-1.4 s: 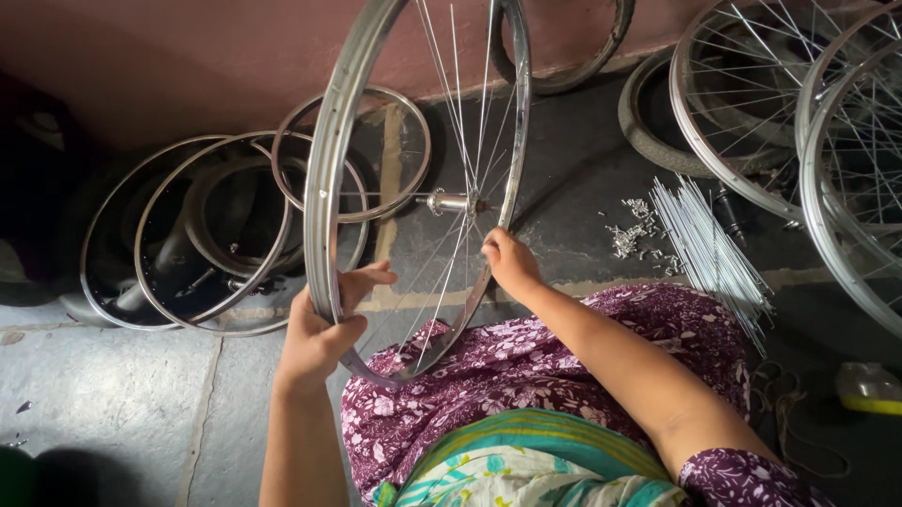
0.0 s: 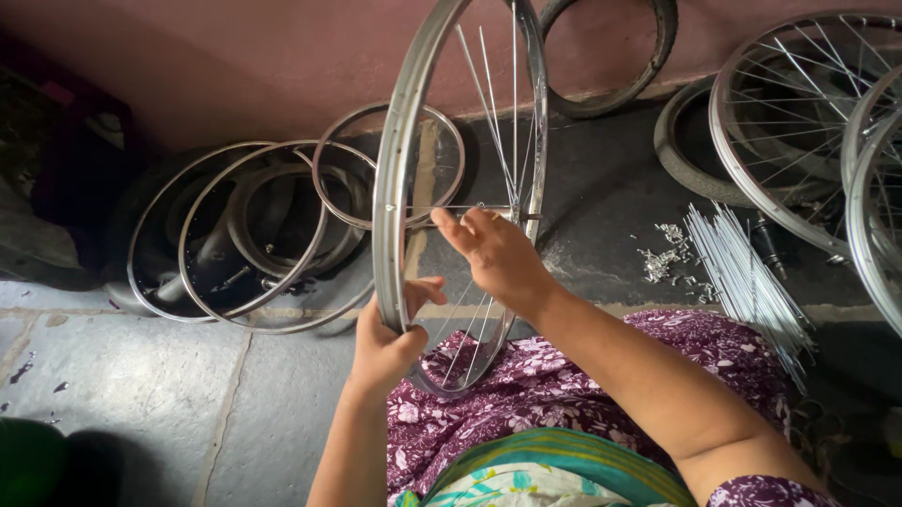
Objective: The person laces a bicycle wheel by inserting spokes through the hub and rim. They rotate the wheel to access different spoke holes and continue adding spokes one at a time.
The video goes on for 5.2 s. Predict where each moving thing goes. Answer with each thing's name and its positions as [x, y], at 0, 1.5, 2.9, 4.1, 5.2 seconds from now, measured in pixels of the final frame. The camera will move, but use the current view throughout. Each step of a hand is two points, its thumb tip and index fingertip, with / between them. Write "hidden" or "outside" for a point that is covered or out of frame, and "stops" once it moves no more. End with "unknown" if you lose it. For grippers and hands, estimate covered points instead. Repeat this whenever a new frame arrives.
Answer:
partly laced bicycle wheel: [462, 190] [509, 204] [462, 193] [514, 212] [514, 211]
left hand: [419, 334]/[423, 303] [484, 292]/[497, 240] [432, 309]/[434, 287] [570, 273]/[582, 266] [573, 272]/[582, 268]
right hand: [469, 243]/[436, 215] [494, 236]/[486, 229] [632, 279]/[630, 275] [592, 392]/[593, 384] [649, 302]/[648, 285]

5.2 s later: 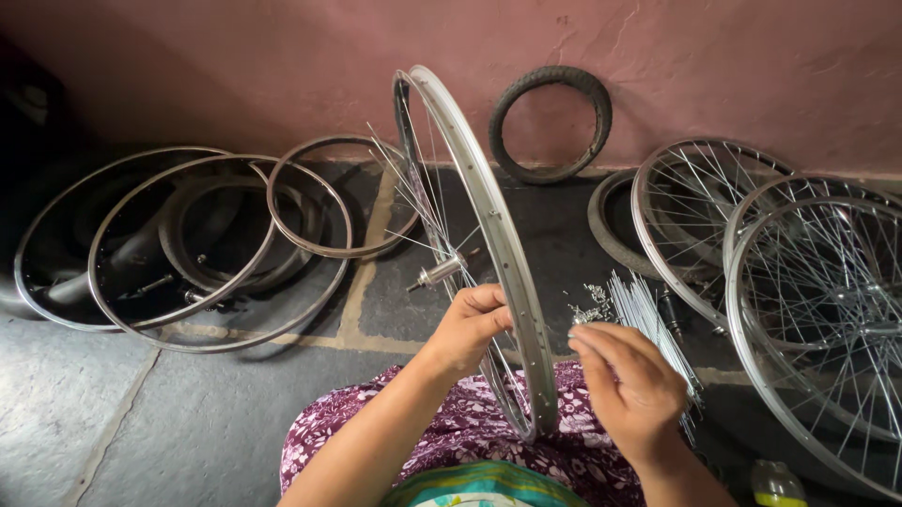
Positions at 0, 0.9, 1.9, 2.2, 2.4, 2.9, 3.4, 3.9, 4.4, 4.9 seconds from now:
small metal spoke nipple: [576, 323] [523, 306] hidden hidden hidden hidden hidden hidden hidden hidden
left hand: [518, 314]/[526, 312] [518, 309]/[530, 305] [515, 307]/[527, 302] [509, 306]/[522, 302] [506, 315]/[519, 300] [507, 316]/[519, 311] [505, 321]/[519, 306] [509, 319]/[521, 318] [508, 315]/[522, 320] [501, 300]/[519, 299]
right hand: [582, 345]/[583, 330] [532, 319]/[531, 305] [522, 315]/[524, 299] [517, 321]/[518, 303] [524, 342]/[516, 317] [545, 403]/[567, 362] [539, 409]/[553, 370] [539, 411]/[547, 371] [537, 410]/[546, 369] [513, 409]/[533, 361]

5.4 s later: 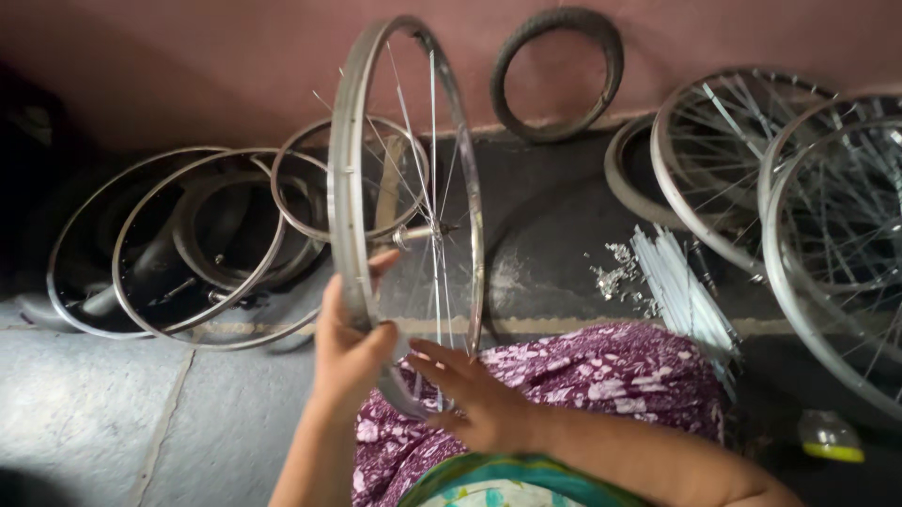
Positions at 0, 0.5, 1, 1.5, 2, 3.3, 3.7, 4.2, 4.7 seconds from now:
partly laced bicycle wheel: [409, 223] [408, 216] [425, 216] [427, 214] [415, 211] [422, 210] [423, 213] stops
left hand: [391, 329]/[379, 261] [343, 333]/[338, 275] [365, 353]/[367, 296] [363, 352]/[364, 298] [351, 349]/[346, 290] [352, 353]/[351, 303] [361, 306]/[336, 247] [357, 311]/[369, 254] [363, 316]/[371, 260]
right hand: [436, 414]/[419, 353] [472, 239]/[465, 230] [388, 254]/[397, 203] [376, 225]/[415, 181] [368, 267]/[397, 226] [400, 294]/[400, 257] [406, 290]/[404, 251] [455, 211]/[454, 200] [380, 198]/[402, 150]

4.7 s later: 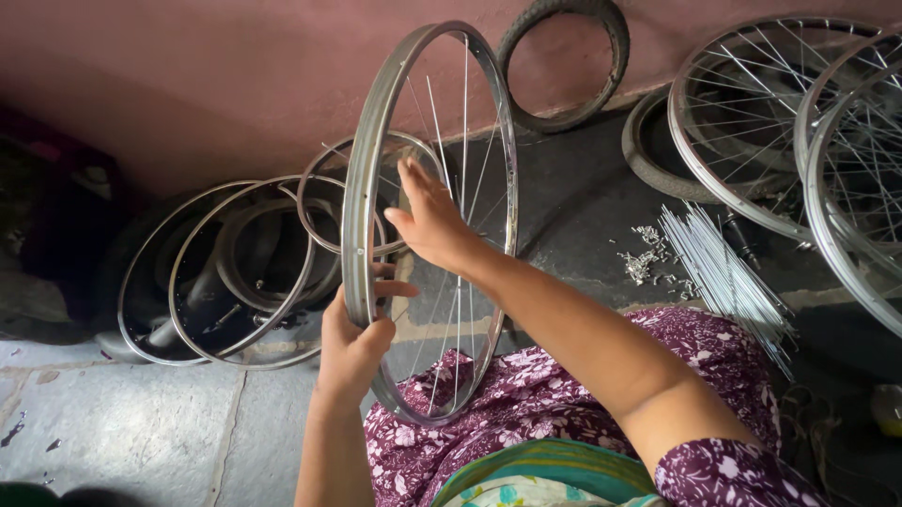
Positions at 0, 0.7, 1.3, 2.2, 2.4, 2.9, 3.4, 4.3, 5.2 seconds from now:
partly laced bicycle wheel: [431, 225] [449, 224] [441, 219] [450, 214] [466, 213] [467, 211] [448, 215] [448, 213] [442, 210]
left hand: [384, 326]/[386, 271] [400, 328]/[408, 275] [390, 323]/[396, 273] [395, 334]/[403, 279] [402, 340]/[415, 283] [401, 332]/[415, 276] [382, 331]/[392, 273] [392, 331]/[399, 274] [385, 329]/[390, 274]
right hand: [393, 209]/[410, 160] [421, 180]/[441, 146] [459, 166]/[459, 169] [494, 73]/[490, 84] [537, 72]/[541, 79] [553, 130]/[576, 114] [536, 169]/[552, 138] [475, 183]/[469, 132] [525, 215]/[508, 199]

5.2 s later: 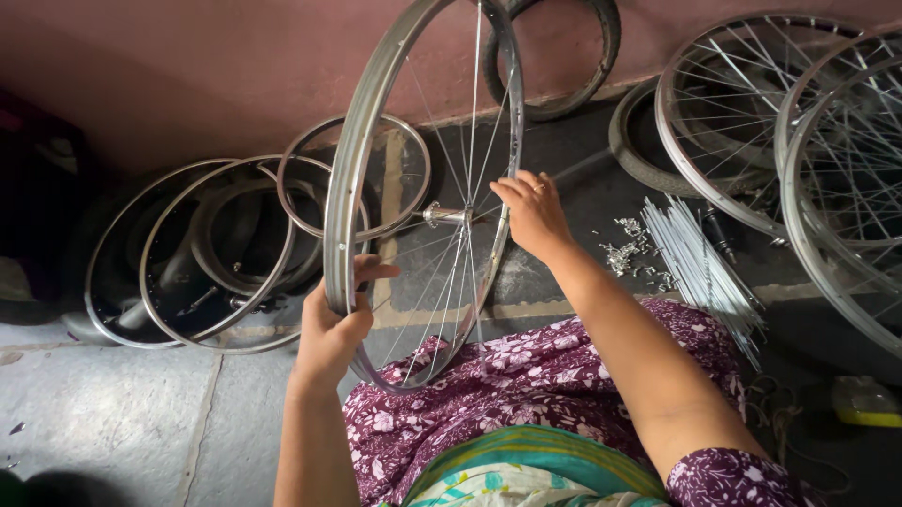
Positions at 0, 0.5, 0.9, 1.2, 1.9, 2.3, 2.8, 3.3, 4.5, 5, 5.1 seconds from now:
left hand: [366, 314]/[372, 259] [368, 314]/[374, 260] [364, 308]/[372, 261] [364, 310]/[374, 260] [356, 312]/[368, 260] [373, 315]/[375, 255] [377, 324]/[350, 240] [381, 337]/[356, 281] [353, 233]/[356, 208] [347, 207]/[356, 182] [349, 205]/[357, 182]
right hand: [511, 203]/[495, 187] [543, 238]/[547, 232] [488, 286]/[488, 279] [519, 266]/[510, 254] [489, 259]/[489, 256] [420, 248]/[419, 233] [437, 220]/[448, 210] [432, 213]/[423, 211] [497, 268]/[479, 263] [493, 278]/[475, 261] [493, 272]/[477, 250]

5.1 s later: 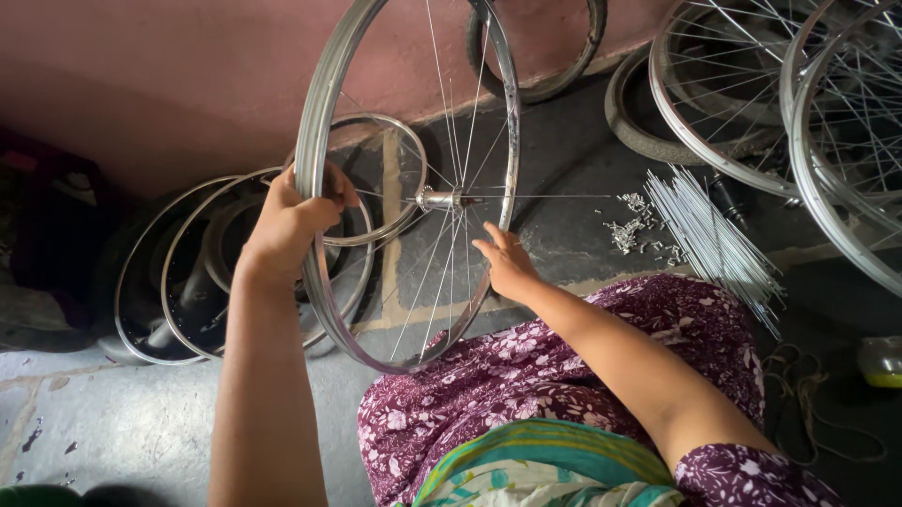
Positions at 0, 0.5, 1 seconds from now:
right hand: [496, 263]/[478, 241] [477, 295]/[461, 300] [554, 123]/[554, 121]

